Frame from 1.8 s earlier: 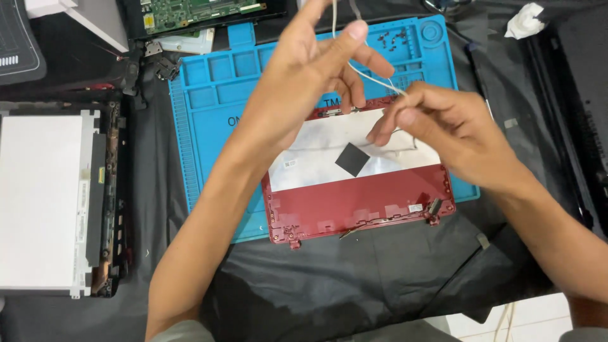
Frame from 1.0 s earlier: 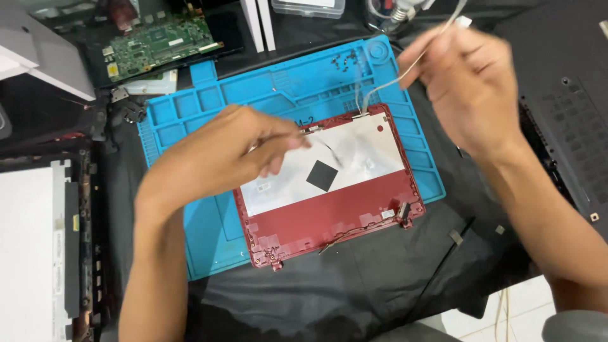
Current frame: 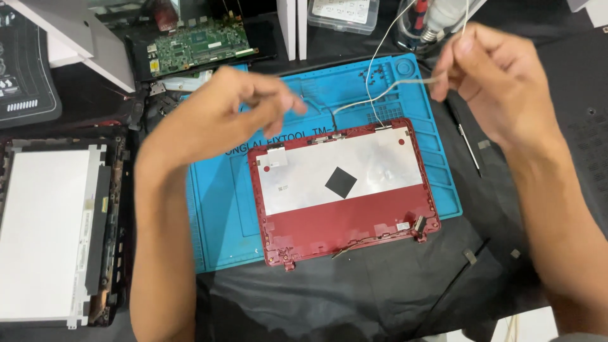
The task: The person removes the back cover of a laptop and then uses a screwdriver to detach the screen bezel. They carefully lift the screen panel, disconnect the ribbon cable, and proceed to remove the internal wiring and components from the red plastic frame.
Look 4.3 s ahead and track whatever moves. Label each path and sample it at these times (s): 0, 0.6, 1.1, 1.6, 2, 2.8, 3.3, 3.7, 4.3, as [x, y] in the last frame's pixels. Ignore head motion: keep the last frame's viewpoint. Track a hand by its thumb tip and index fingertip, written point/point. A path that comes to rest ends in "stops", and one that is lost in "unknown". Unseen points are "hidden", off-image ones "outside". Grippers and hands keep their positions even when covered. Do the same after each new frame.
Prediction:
red laptop screen back cover: [343, 193] [343, 193] [343, 193] [342, 191] [348, 160] [348, 182] [349, 160] [331, 159] [335, 164]
white antenna wire: [465, 19] [382, 28] [382, 28] [382, 28] [315, 53] [264, 222] [261, 284] [247, 288] [233, 270]
thin black antenna wire: [300, 98] [224, 92] [210, 125] [199, 151] [230, 185] [318, 286] [339, 267] [333, 269] [333, 261]
display cable with flat connector: [378, 237] [378, 237] [378, 237] [378, 237] [405, 193] [401, 132] [389, 107] [382, 108] [377, 113]
left hand: [282, 93]/[297, 104] [217, 98]/[204, 77] [349, 157]/[346, 141] [218, 108]/[195, 110] [226, 99]/[221, 58] [323, 111]/[311, 64] [292, 102]/[279, 88] [270, 107]/[285, 85] [284, 101]/[276, 98]
right hand: [469, 39]/[448, 74] [384, 106]/[366, 95] [441, 165]/[440, 147] [430, 175]/[430, 156] [426, 102]/[408, 103] [346, 60]/[357, 36] [428, 156]/[446, 125] [415, 119]/[413, 105] [397, 134]/[405, 113]

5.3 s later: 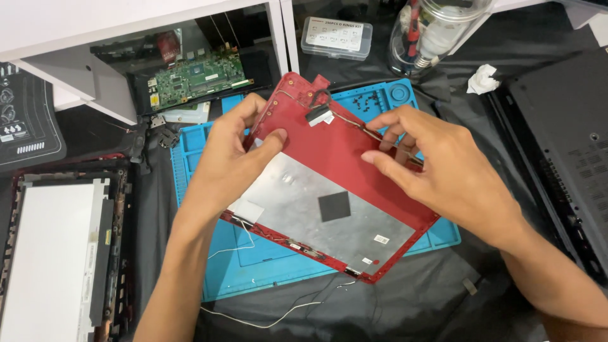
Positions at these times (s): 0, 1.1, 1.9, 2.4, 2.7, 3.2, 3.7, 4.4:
red laptop screen back cover: [336, 189] [332, 213] [335, 216] [347, 218] [349, 218] stops
white antenna wire: [209, 311] [214, 313] [216, 313] [218, 317] [216, 319] [217, 321] [216, 322] [213, 328]
thin black antenna wire: [325, 290] [300, 304] hidden hidden hidden hidden hidden hidden
display cable with flat connector: [365, 130] [348, 148] [343, 162] [347, 154] [349, 153] [347, 149] [346, 151] [346, 146]
left hand: [286, 132]/[282, 130] [305, 129]/[288, 126] [313, 141]/[291, 132] [326, 146]/[307, 134] [326, 146]/[308, 134] [330, 146]/[311, 137] [323, 135]/[314, 140] [330, 145]/[317, 133]
right hand: [369, 160]/[375, 126] [357, 158]/[358, 143] [343, 179]/[347, 161] [354, 171]/[355, 156] [359, 162]/[363, 149] [351, 159]/[354, 145] [343, 162]/[332, 131] [360, 159]/[353, 143]

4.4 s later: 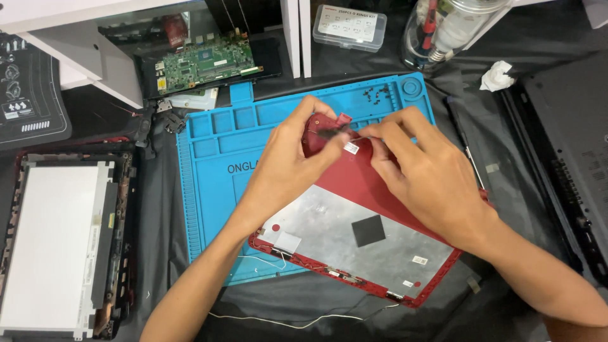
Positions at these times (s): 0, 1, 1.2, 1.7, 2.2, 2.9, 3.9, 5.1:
red laptop screen back cover: [366, 215] [371, 216] [371, 216] [374, 216] [377, 217] [382, 218] [371, 229] [355, 240]
white antenna wire: [219, 316] [217, 319] [218, 320] [218, 320] [217, 321] [213, 310] [206, 315] [220, 292]
display cable with flat connector: [361, 138] [356, 147] [354, 148] [354, 150] [355, 145] [357, 154] [367, 131] [360, 138]
left hand: [347, 136]/[334, 123] [315, 103]/[347, 121] [323, 116]/[342, 118] [330, 139]/[345, 114] [334, 139]/[351, 114] [343, 132]/[353, 128] [337, 153]/[356, 113] [342, 151]/[355, 125]
right hand: [376, 151]/[370, 135] [364, 142]/[354, 118] [360, 155]/[353, 138] [358, 158]/[359, 143] [361, 148]/[367, 137] [361, 160]/[358, 140] [363, 141]/[374, 125] [364, 153]/[366, 136]

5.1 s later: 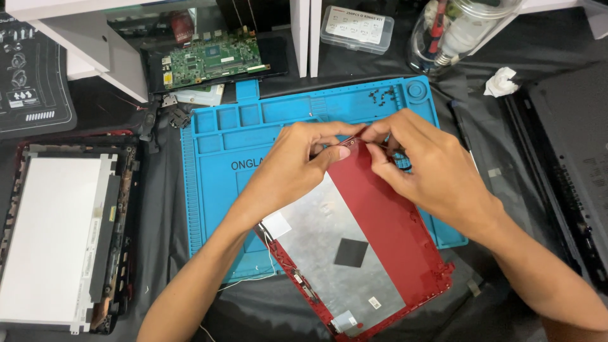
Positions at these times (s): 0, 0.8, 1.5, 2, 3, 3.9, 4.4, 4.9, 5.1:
red laptop screen back cover: [359, 240] [361, 240] [366, 243] [365, 239] [369, 234] [382, 224] stops
display cable with flat connector: [367, 139] [365, 145] [368, 151] [358, 157] [365, 157] [367, 144] [367, 148] [368, 143] [358, 166]
left hand: [348, 152]/[362, 126] [335, 161]/[361, 148] [331, 169]/[355, 147] [334, 162]/[351, 156] [331, 164]/[353, 150] [335, 156]/[359, 141] [334, 158]/[358, 145] [329, 163]/[359, 147] [331, 160]/[358, 141]
right hand: [370, 154]/[373, 137] [365, 157]/[362, 137] [366, 154]/[372, 143] [355, 166]/[358, 153] [353, 167]/[351, 153] [361, 153]/[364, 139] [360, 159]/[362, 141] [360, 154]/[360, 139] [359, 177]/[359, 161]

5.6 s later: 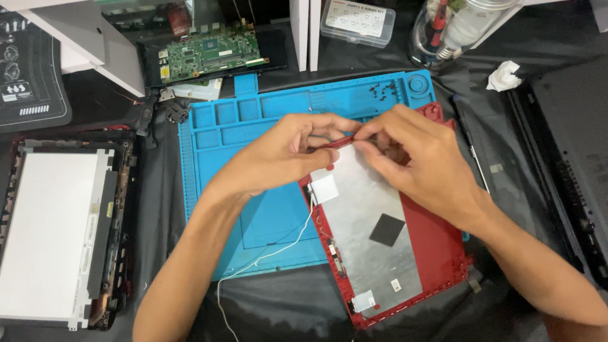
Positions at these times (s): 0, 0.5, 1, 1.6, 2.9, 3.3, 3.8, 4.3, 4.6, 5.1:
red laptop screen back cover: [391, 219] [395, 211] [396, 215] [401, 216] [409, 212] [409, 210] [406, 210] [404, 209] [395, 201] [370, 174]
white antenna wire: [221, 279] [225, 275] [223, 277] [228, 274] [236, 265] [238, 259] [238, 257] [237, 257] [235, 257] [228, 254]
display cable with flat connector: [361, 140] [371, 141] [355, 157] [368, 126] [368, 131] [365, 139] [363, 140] [381, 134] [397, 132] [382, 149]
left hand: [335, 161]/[364, 137] [334, 146]/[362, 128] [338, 145]/[365, 130] [325, 154]/[360, 121] [331, 145]/[347, 110] [329, 144]/[343, 111] [328, 144]/[345, 114] [323, 144]/[342, 112] [315, 136]/[331, 103] [280, 103]/[286, 69]
right hand: [360, 150]/[364, 135] [358, 152]/[366, 132] [354, 166]/[357, 151] [371, 133]/[376, 123] [366, 141]/[371, 123] [363, 149]/[365, 135] [364, 152]/[361, 143] [381, 144]/[382, 139] [401, 136]/[400, 130] [389, 155]/[389, 147]

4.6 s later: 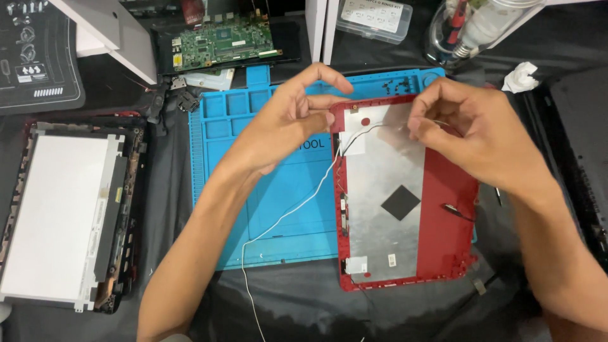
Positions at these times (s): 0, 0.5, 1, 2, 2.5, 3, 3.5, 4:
red laptop screen back cover: [409, 195] [384, 167] [399, 179] [416, 176] stops
white antenna wire: [245, 243] [239, 240] [247, 239] [269, 227] [270, 226] [276, 225] stops
display cable with flat connector: [413, 124] [397, 142] [379, 112] [395, 132] [399, 127] [402, 120] [397, 128] [400, 136]
left hand: [330, 126]/[348, 93] [297, 92]/[304, 56] [325, 87]/[335, 88] [356, 138]/[362, 64] [358, 139]/[365, 63] [356, 146]/[366, 62] [355, 140]/[366, 64] [361, 142]/[372, 94]
right hand: [418, 130]/[417, 123] [403, 148]/[404, 140] [371, 129]/[373, 100] [375, 136]/[378, 122] [380, 133]/[386, 118] [385, 127]/[395, 115] [377, 136]/[384, 119] [384, 146]/[383, 134]

